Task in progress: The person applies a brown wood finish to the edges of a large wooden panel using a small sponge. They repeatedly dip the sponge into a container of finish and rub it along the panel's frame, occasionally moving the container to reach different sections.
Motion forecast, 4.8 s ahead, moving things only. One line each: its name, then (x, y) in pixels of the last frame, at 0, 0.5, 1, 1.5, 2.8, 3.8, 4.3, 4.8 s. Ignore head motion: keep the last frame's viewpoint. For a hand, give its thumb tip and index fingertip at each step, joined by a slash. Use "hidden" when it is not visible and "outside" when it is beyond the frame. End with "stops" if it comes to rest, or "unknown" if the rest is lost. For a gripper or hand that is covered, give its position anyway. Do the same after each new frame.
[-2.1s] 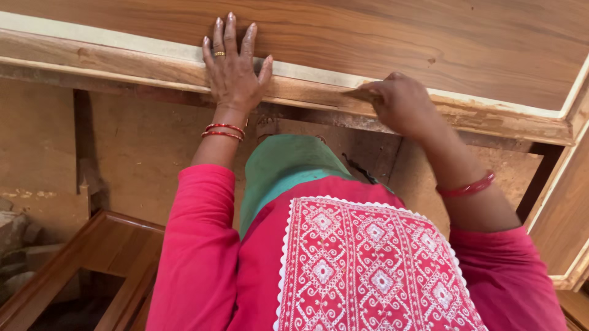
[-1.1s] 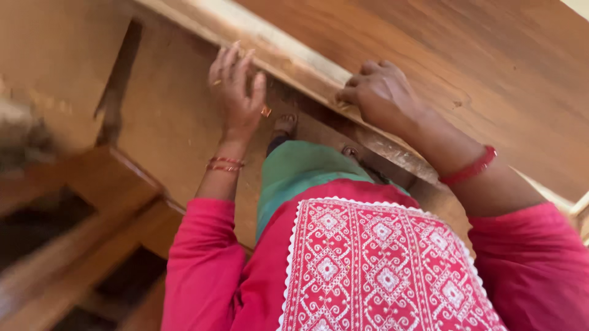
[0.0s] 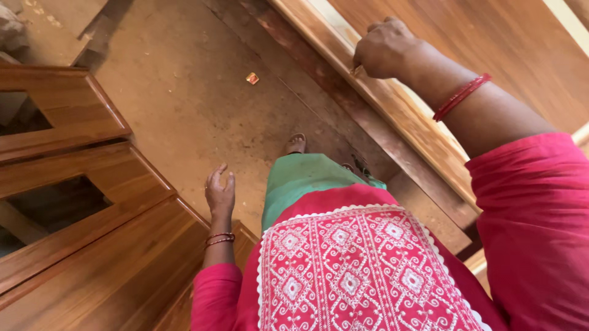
small flat putty-stained applicator: (357, 70) (398, 119) (438, 161) (470, 197) (508, 194) (314, 37) (299, 37) (310, 45)
left hand: (231, 175)/(225, 167) (262, 196)/(256, 189) (269, 195)/(263, 186) (271, 191)/(266, 182) (270, 180)/(265, 171) outside outside unknown
right hand: (365, 63)/(355, 70) (406, 114)/(398, 118) (444, 162)/(438, 163) (479, 202)/(470, 202) (522, 204)/(510, 188) (324, 50)/(316, 20) (301, 58)/(304, 25) (314, 51)/(311, 36)

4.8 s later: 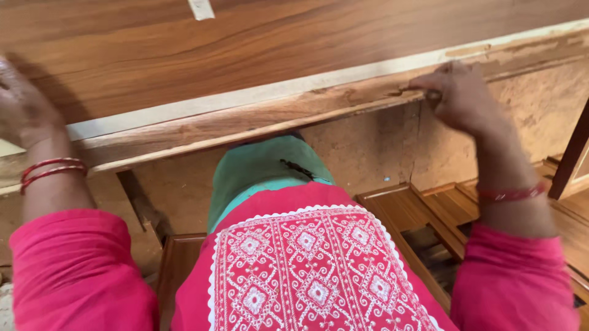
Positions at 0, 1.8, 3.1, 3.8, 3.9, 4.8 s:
small flat putty-stained applicator: (417, 90) (364, 118) (332, 127) (309, 128) (311, 130) (283, 118)
right hand: (428, 92)/(409, 83) (379, 125)/(362, 110) (350, 136)/(328, 116) (326, 134)/(305, 116) (328, 138)/(306, 121) (299, 124)/(292, 118)

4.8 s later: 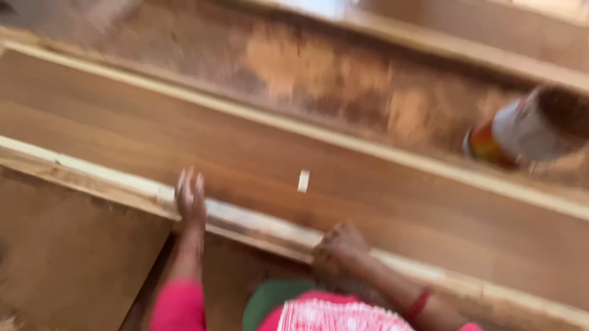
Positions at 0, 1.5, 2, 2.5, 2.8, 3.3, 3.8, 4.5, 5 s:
small flat putty-stained applicator: (319, 254) (309, 234) (339, 246) (375, 260) (410, 271) (475, 296) (555, 327) outside outside
right hand: (328, 263)/(325, 257) (307, 235)/(310, 228) (343, 248)/(340, 242) (381, 271)/(373, 264) (413, 276)/(408, 268) (482, 292)/(476, 297) outside outside outside

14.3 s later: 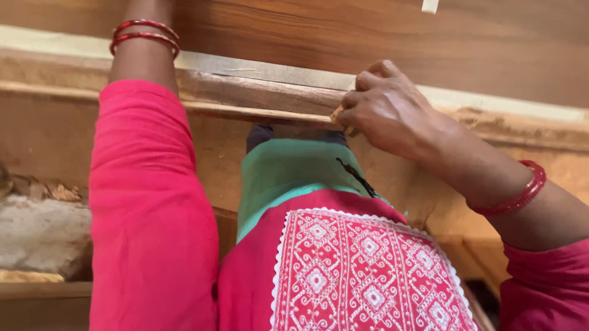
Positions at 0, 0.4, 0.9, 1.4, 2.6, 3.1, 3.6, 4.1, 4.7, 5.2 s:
small flat putty-stained applicator: (341, 118) (364, 120) (423, 125) (520, 136) (362, 127) (355, 103) (365, 127) (328, 140) (321, 126) (316, 124)
right hand: (360, 120)/(341, 119) (375, 122)/(375, 122) (438, 120)/(433, 124) (530, 142)/(525, 142) (380, 137)/(355, 109) (370, 101)/(350, 98) (365, 132)/(358, 118) (341, 143)/(328, 127) (333, 131)/(322, 115) (334, 124)/(316, 122)

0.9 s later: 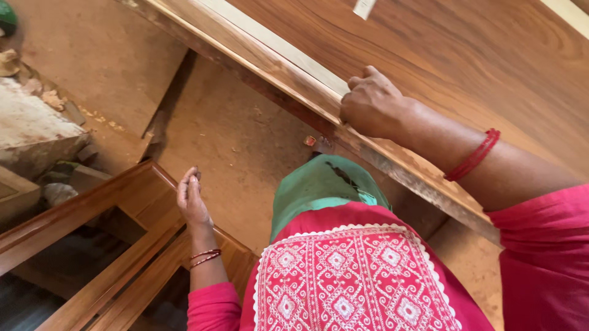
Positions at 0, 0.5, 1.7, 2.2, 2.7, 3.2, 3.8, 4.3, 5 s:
small flat putty-stained applicator: (343, 122) (429, 175) (276, 80) (293, 79) (295, 104) (254, 92) (252, 75) (251, 76) (229, 74)
left hand: (192, 179)/(193, 169) (212, 178)/(215, 170) unknown
right hand: (357, 122)/(353, 126) (436, 183)/(433, 183) (289, 96)/(276, 62) (305, 80)/(292, 74) (294, 109)/(294, 95) (263, 99)/(258, 81) (259, 83)/(256, 66) (263, 79)/(252, 75) (231, 82)/(232, 68)

